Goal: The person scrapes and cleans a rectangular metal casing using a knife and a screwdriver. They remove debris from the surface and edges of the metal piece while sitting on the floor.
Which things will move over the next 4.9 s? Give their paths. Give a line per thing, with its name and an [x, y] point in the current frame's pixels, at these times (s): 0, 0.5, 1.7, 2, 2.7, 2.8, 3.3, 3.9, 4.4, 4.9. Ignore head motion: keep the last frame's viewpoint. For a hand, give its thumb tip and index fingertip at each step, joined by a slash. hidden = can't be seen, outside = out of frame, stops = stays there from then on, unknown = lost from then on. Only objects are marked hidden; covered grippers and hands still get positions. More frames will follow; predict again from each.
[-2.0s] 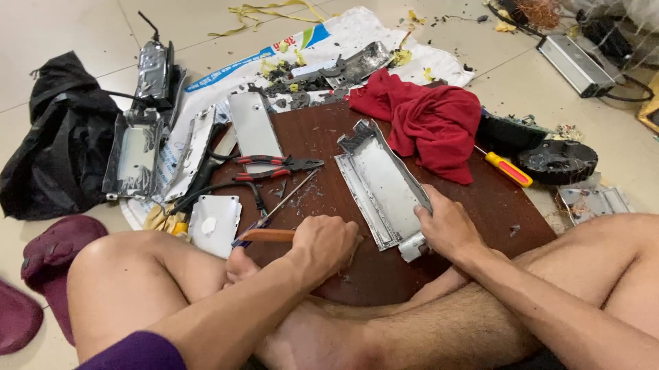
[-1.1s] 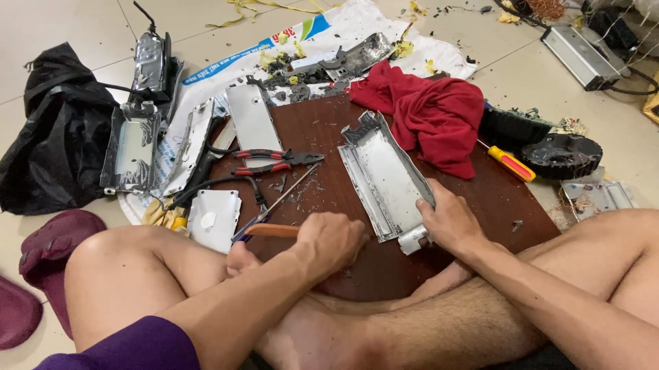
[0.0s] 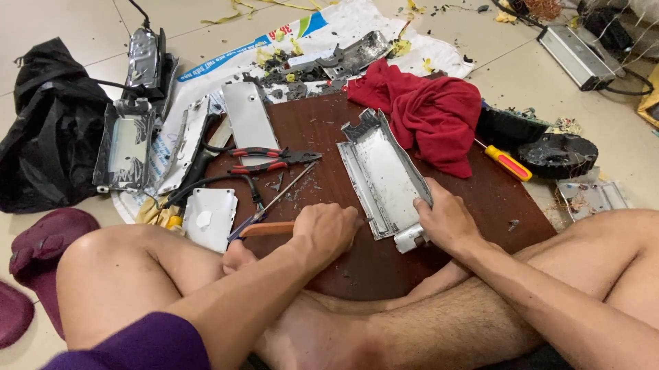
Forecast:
rectangular open metal casing: [384, 180] [383, 181] [375, 176] [367, 172] [370, 172] [371, 170] [373, 170] [381, 166] stops
knife with orange wooden handle: [304, 227] [304, 226] [303, 221] [307, 227] [321, 231] [320, 230] [323, 230] [290, 245] [314, 247] [314, 247]
screwdriver with blue-purple handle: [272, 202] [272, 202] [272, 202] [272, 202] [272, 202] [272, 202] [272, 202] [272, 202] [303, 189] [331, 232]
left hand: [351, 222]/[344, 225] [352, 226]/[343, 229] [350, 222]/[337, 226] [353, 224]/[342, 228] [361, 226]/[353, 232] [359, 224]/[352, 232] [358, 223]/[354, 231] [352, 206]/[328, 210] [309, 187]/[312, 181] [342, 230]/[340, 241]
right hand: [415, 200]/[413, 183] [414, 201]/[413, 185] [413, 199]/[405, 174] [401, 204]/[391, 170] [404, 204]/[395, 168] [404, 205]/[397, 168] [406, 203]/[399, 167] [411, 202]/[406, 165] stops

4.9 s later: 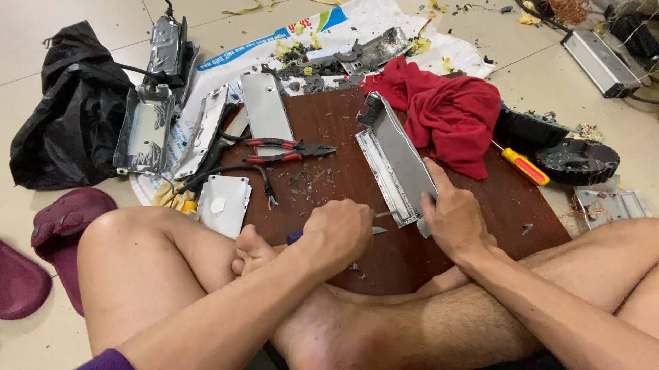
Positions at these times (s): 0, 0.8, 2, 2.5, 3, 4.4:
rectangular open metal casing: [396, 162] [397, 161] [391, 160] [394, 160] [394, 159] [410, 162]
screwdriver with blue-purple handle: [344, 224] [350, 232] [347, 193] [345, 203] [337, 216] [339, 230]
left hand: [355, 224]/[352, 234] [364, 234]/[362, 242] [358, 205]/[359, 214] [357, 212]/[357, 220] [350, 214]/[348, 225] [351, 228]/[354, 238]
right hand: [428, 198]/[424, 161] [427, 198]/[422, 162] [424, 198]/[417, 161] [425, 197]/[420, 161] [427, 197]/[421, 161] [434, 193]/[440, 181]

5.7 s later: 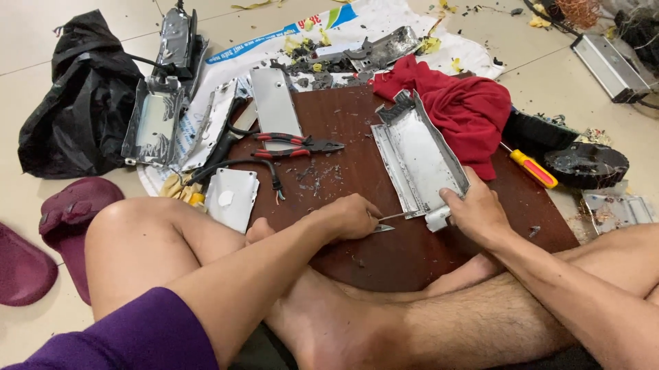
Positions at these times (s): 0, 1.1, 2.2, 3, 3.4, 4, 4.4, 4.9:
rectangular open metal casing: [420, 160] [392, 157] stops
screwdriver with blue-purple handle: [350, 224] [349, 193] [355, 201] [353, 208] [359, 215] [384, 191] [368, 165] [366, 166]
left hand: [371, 217]/[382, 218] [366, 203]/[371, 206] [369, 202]/[369, 215] [370, 214]/[365, 220] [363, 199]/[375, 199] [404, 185]/[391, 187] [388, 159]/[385, 186] [385, 170]/[381, 173]
right hand: [447, 190]/[451, 176] [429, 192]/[425, 161] stops

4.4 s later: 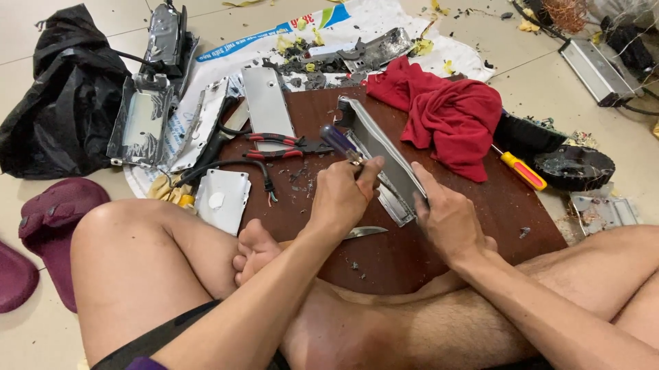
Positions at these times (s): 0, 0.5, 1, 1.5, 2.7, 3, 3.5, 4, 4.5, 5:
rectangular open metal casing: [382, 160] [384, 161] [383, 161] [384, 161] [388, 161] [388, 161] [390, 160] [389, 161] [388, 161] [397, 161]
left hand: [382, 161]/[379, 188] [379, 172]/[375, 174] [390, 181]/[386, 190] [386, 179]/[384, 187] [395, 177]/[394, 187] [390, 172]/[388, 179] [387, 177]/[384, 184] [384, 167]/[381, 178] [391, 176]/[391, 186] [395, 184]/[393, 187]
right hand: [418, 200]/[414, 168] [420, 199]/[415, 166] [420, 199]/[415, 167] [420, 197]/[415, 166] [424, 198]/[420, 167] [424, 197]/[421, 165] [425, 196]/[421, 167] [424, 198]/[420, 166] [423, 197]/[419, 166] [428, 193]/[428, 167]

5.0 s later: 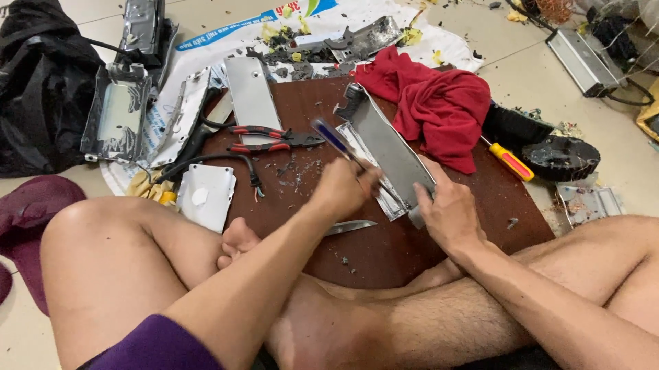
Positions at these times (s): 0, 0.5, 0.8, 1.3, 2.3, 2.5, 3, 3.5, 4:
screwdriver with blue-purple handle: [357, 161] [349, 159] [340, 152] [338, 151] [345, 158] [346, 159] [355, 165] [360, 163] [353, 163]
left hand: [384, 178]/[382, 180] [374, 166]/[370, 171] [366, 161]/[364, 166] [362, 160]/[363, 166] [365, 167]/[364, 170] [366, 167]/[365, 171] [376, 174]/[375, 187] [380, 177]/[375, 186] [373, 167]/[368, 185]
right hand: [418, 186]/[417, 160] [417, 187]/[418, 159] [411, 190]/[414, 162] [410, 190]/[412, 164] [413, 195]/[423, 193] stops

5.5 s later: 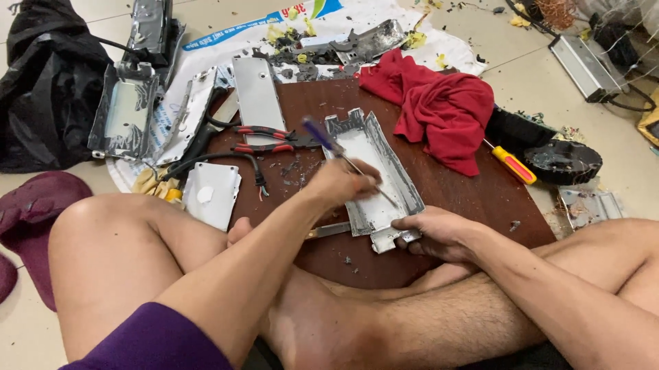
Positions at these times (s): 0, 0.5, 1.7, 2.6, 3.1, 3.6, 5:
rectangular open metal casing: [373, 178] [373, 179] [374, 177] [374, 169] [389, 158] [384, 160] [379, 158]
screwdriver with blue-purple handle: [350, 162] [348, 157] [368, 166] [341, 160] [378, 205] [365, 191] [363, 164]
left hand: [373, 182]/[378, 174] [370, 174]/[369, 166] [390, 191]/[394, 185] [361, 182]/[365, 175] [409, 223]/[387, 188] [375, 179]/[382, 195] [374, 168]/[368, 170]
right hand: [388, 225]/[392, 223] [388, 223]/[393, 222] [390, 222]/[395, 221] [391, 216]/[395, 213] [418, 194]/[415, 198] [405, 217]/[410, 205] [393, 218]/[394, 209]

